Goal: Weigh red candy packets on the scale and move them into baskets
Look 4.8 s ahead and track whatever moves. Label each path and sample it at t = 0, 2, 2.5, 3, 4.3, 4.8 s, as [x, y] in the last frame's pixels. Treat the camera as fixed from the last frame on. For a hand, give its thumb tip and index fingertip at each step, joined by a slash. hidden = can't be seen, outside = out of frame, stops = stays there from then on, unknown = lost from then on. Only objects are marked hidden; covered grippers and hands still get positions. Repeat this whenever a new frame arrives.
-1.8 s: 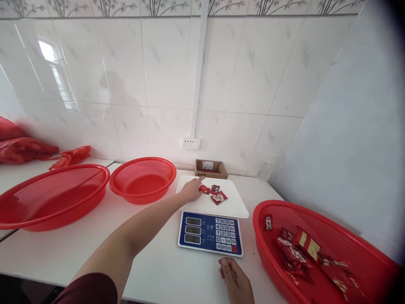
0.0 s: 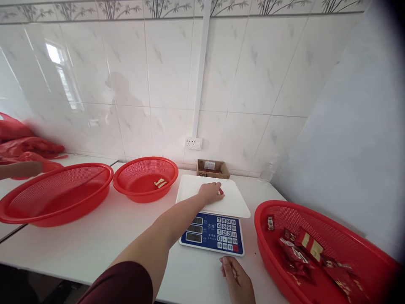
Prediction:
handful of small red candy packets: [220, 191] hidden [147, 185] stops
right hand: [223, 259]/[219, 264] [224, 255]/[220, 265] [266, 279]/[257, 271] [288, 261]/[272, 236] [320, 285]/[299, 262] [333, 254]/[341, 263]

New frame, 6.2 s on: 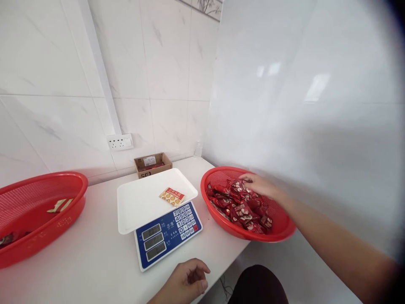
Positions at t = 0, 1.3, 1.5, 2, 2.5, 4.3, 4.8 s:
pair of dark red candy packets: hidden [242, 200] [245, 189] [198, 184] [165, 194] stops
left hand: [210, 286]/[209, 275] [211, 289]/[210, 276] [211, 288]/[210, 277] [210, 294]/[212, 278] [210, 296]/[213, 278] [207, 293]/[212, 279] [207, 291]/[212, 278]
right hand: [244, 184]/[237, 179] [240, 207]/[238, 204] [240, 191]/[246, 192] [193, 179]/[197, 181] [169, 186]/[171, 179] [233, 196]/[230, 190] [246, 191]/[241, 185]

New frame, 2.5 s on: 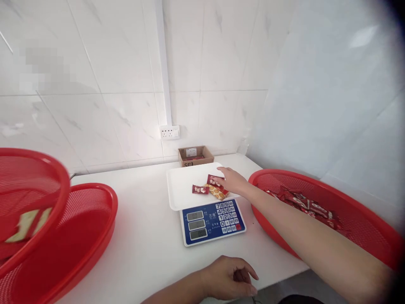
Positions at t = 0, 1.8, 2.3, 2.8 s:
left hand: [258, 297]/[261, 282] [254, 292]/[259, 282] stops
right hand: [214, 178]/[216, 171] [294, 204]/[289, 197] [314, 204]/[306, 194] [298, 219]/[291, 203]

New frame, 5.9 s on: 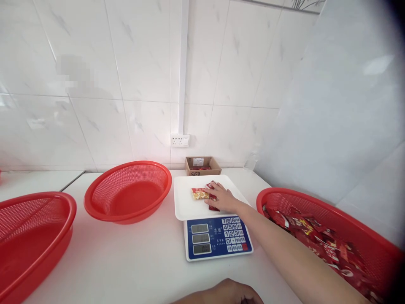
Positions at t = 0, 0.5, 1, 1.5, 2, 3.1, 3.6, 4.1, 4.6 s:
red and white candy packet: hidden hidden hidden hidden hidden [347, 244] [328, 228] [229, 190] [216, 192]
right hand: [205, 200]/[204, 189] [198, 200]/[194, 199] [227, 191]/[224, 194] [335, 261]/[323, 247] [318, 231]/[309, 226] [340, 246]/[327, 240] [329, 217]/[320, 212] [232, 187]/[229, 183] [224, 198]/[219, 189]

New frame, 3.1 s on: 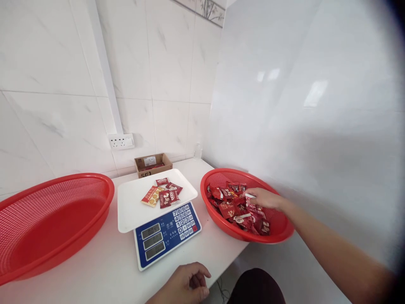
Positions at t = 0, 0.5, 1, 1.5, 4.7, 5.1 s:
red and white candy packet: [251, 199] [241, 192] [174, 185] [164, 190] [163, 186] [163, 186]
right hand: [249, 202]/[243, 200] [241, 184]/[237, 182] [176, 181]/[174, 178] [172, 193]/[167, 186] [242, 234]/[236, 225] [242, 225]/[234, 228]

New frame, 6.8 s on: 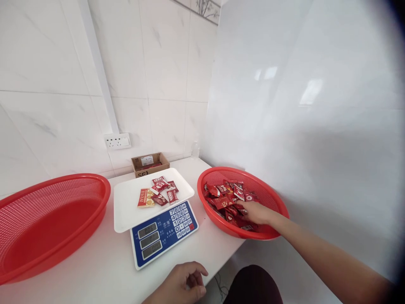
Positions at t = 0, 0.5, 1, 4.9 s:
left hand: [204, 294]/[208, 277] [205, 295]/[208, 277] [206, 295]/[208, 278] [161, 186]/[158, 178]
right hand: [245, 217]/[235, 207] [248, 188]/[246, 187] [245, 194]/[244, 196] [194, 254]/[192, 254]

